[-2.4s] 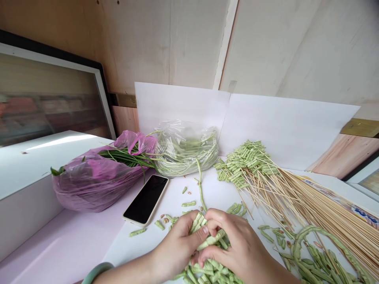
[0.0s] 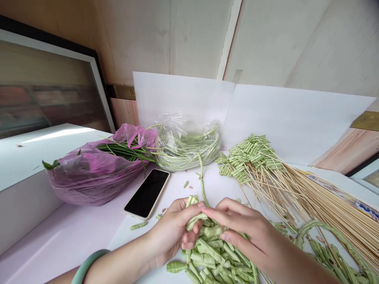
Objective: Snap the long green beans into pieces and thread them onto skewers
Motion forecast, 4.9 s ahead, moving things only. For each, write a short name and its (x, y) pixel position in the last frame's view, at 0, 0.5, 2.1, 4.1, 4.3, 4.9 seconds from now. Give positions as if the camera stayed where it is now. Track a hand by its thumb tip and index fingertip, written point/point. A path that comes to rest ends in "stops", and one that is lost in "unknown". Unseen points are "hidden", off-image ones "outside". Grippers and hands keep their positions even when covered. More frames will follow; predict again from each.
long green bean: (207, 211) (214, 237) (226, 222) hidden (243, 227) (226, 231)
handful of snapped bean pieces: (193, 213) (199, 222) (202, 255) hidden (207, 267) (198, 220)
left hand: (209, 202)/(200, 216) (212, 206)/(201, 223) (220, 273)/(208, 269) unknown
right hand: (225, 228)/(198, 212) (219, 236)/(220, 229) (222, 226)/(222, 228) (248, 264)/(274, 269) (244, 224)/(259, 246) (222, 233)/(206, 218)

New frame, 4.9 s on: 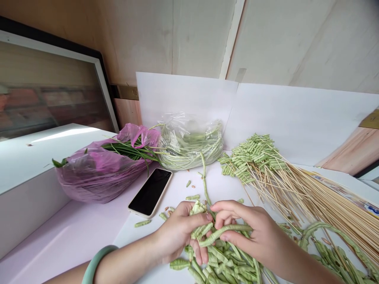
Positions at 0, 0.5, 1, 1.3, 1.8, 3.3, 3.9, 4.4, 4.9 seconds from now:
long green bean: (228, 230) (219, 234) (225, 218) (228, 208) (219, 223) (231, 228) hidden hidden hidden
handful of snapped bean pieces: (200, 219) (203, 221) (208, 266) (196, 214) (201, 218) (201, 236) (207, 231) (199, 209) (198, 210)
left hand: (217, 215)/(218, 225) (230, 250)/(214, 239) outside/(216, 274) (210, 211)/(209, 218) (223, 229)/(215, 224) (224, 256)/(210, 242) (216, 239)/(216, 236) (200, 213)/(206, 205) (199, 214)/(207, 203)
right hand: (225, 232)/(208, 216) (220, 233)/(226, 247) (229, 236)/(233, 260) (226, 207)/(208, 199) (218, 228)/(218, 219) (228, 219)/(238, 244) unknown

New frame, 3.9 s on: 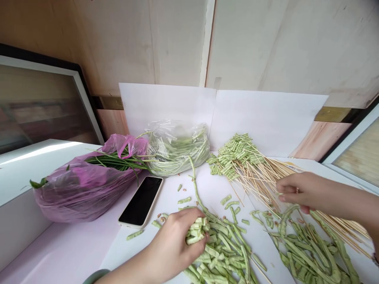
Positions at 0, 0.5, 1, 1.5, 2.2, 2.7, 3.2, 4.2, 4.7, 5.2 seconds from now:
long green bean: (195, 185) (195, 185) (195, 185) (195, 185) (199, 187) (204, 188) (221, 181) (201, 217) (207, 229) (218, 247)
handful of snapped bean pieces: (197, 230) (189, 210) (189, 212) hidden hidden hidden hidden hidden hidden hidden
left hand: (205, 236)/(205, 233) (190, 214)/(195, 206) (189, 215)/(196, 204) (202, 234)/(207, 216) (216, 258)/(209, 212) (215, 252)/(208, 212) (204, 221)/(203, 207) (202, 224)/(201, 224) (221, 268)/(194, 267) (219, 257)/(196, 267)

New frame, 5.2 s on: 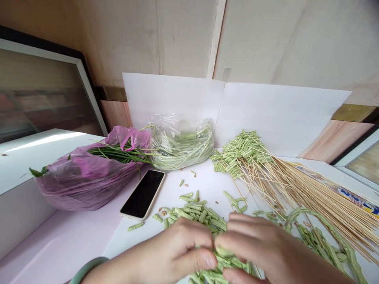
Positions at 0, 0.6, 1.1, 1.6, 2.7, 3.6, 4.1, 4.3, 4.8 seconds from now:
long green bean: (222, 251) (227, 236) (211, 280) hidden (234, 223) (218, 231) (235, 241) (243, 246) (264, 259)
small handful of snapped bean pieces: hidden hidden hidden hidden (186, 202) (202, 227) (206, 282) outside (217, 242)
left hand: (223, 261)/(197, 266) (219, 232)/(211, 247) outside outside (190, 191)/(195, 212) (219, 240)/(204, 248) unknown

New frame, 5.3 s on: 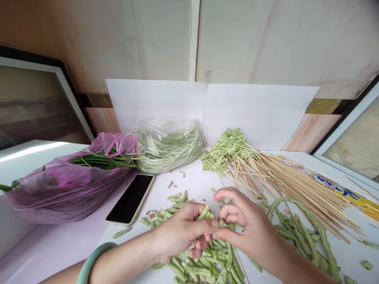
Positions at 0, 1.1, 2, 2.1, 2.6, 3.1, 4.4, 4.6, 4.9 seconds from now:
long green bean: (225, 225) (226, 223) (223, 222) (221, 224) (227, 227) (219, 228) (212, 202) (211, 210) (214, 213)
small handful of snapped bean pieces: (204, 215) (194, 213) (191, 208) (191, 209) (201, 215) (202, 212) (194, 198) (194, 198) (197, 202)
left hand: (226, 220)/(211, 228) (206, 198)/(201, 216) (201, 196)/(198, 209) (199, 197)/(195, 210) (221, 220)/(207, 231) (218, 220)/(208, 231) (203, 187)/(202, 198) (211, 195)/(206, 205) (216, 205)/(204, 210)
right hand: (218, 226)/(214, 203) (217, 210)/(215, 227) (218, 226)/(215, 212) (218, 228)/(216, 217) (213, 233)/(214, 222) (221, 225)/(220, 242) (216, 205)/(204, 190) (213, 209)/(208, 196) (214, 212)/(217, 224)

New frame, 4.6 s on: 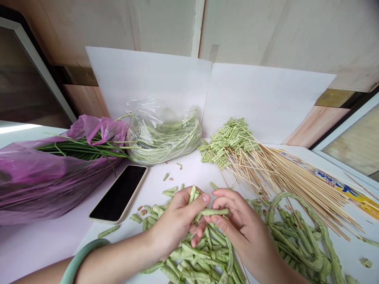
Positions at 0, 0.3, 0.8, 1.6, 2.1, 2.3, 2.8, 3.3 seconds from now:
long green bean: (213, 212) (218, 216) (215, 230) hidden hidden hidden hidden hidden
small handful of snapped bean pieces: (194, 197) (198, 203) (204, 235) (180, 214) hidden hidden hidden hidden
left hand: (215, 195)/(207, 206) (222, 209)/(204, 212) (209, 230)/(213, 237) (193, 200)/(196, 209) (193, 211)/(194, 211) (194, 226)/(196, 215) (210, 253)/(215, 201) (190, 208)/(192, 174)
right hand: (216, 210)/(210, 195) (217, 214)/(219, 227) (219, 217)/(227, 251) (229, 201)/(242, 229) (216, 204)/(210, 200) (227, 206)/(239, 218) (251, 272)/(255, 278) (242, 257)/(261, 269)

